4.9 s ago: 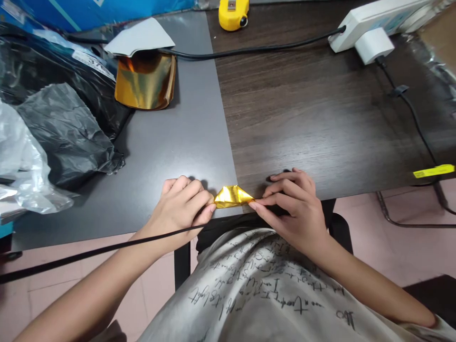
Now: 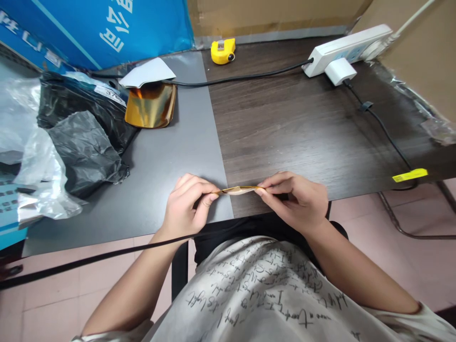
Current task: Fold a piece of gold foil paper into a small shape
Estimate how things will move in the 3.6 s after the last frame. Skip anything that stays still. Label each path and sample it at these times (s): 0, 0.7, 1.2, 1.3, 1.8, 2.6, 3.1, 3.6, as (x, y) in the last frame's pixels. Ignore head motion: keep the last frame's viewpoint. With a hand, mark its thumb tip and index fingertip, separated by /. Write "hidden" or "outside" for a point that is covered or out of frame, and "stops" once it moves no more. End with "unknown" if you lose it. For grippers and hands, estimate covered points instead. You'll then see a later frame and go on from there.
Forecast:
small folded gold foil paper: (239, 189) (232, 113) (227, 100) (226, 99) (226, 101) (226, 84) (227, 81) (228, 79)
left hand: (215, 194)/(216, 195) (226, 127)/(220, 132) (233, 85)/(226, 92) (230, 85)/(223, 94) (226, 89)/(225, 85) (228, 92)/(225, 95) stops
right hand: (257, 189)/(271, 195) (240, 101)/(249, 112) (226, 82)/(228, 85) (225, 83)/(225, 82) (231, 88)/(227, 83) (237, 77)/(234, 78) (235, 82)/(229, 84) (237, 80)/(228, 82)

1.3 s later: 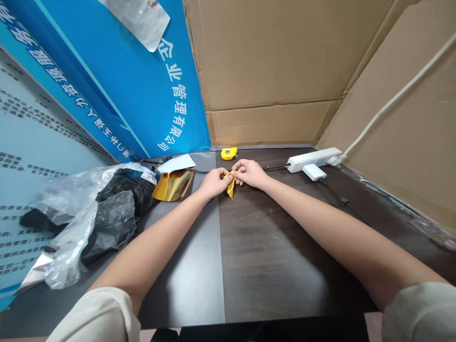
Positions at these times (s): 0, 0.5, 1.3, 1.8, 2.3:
small folded gold foil paper: (231, 183) (231, 184) (231, 173) stops
right hand: (230, 173)/(230, 172) (235, 176)/(233, 172) (239, 170)/(238, 169) stops

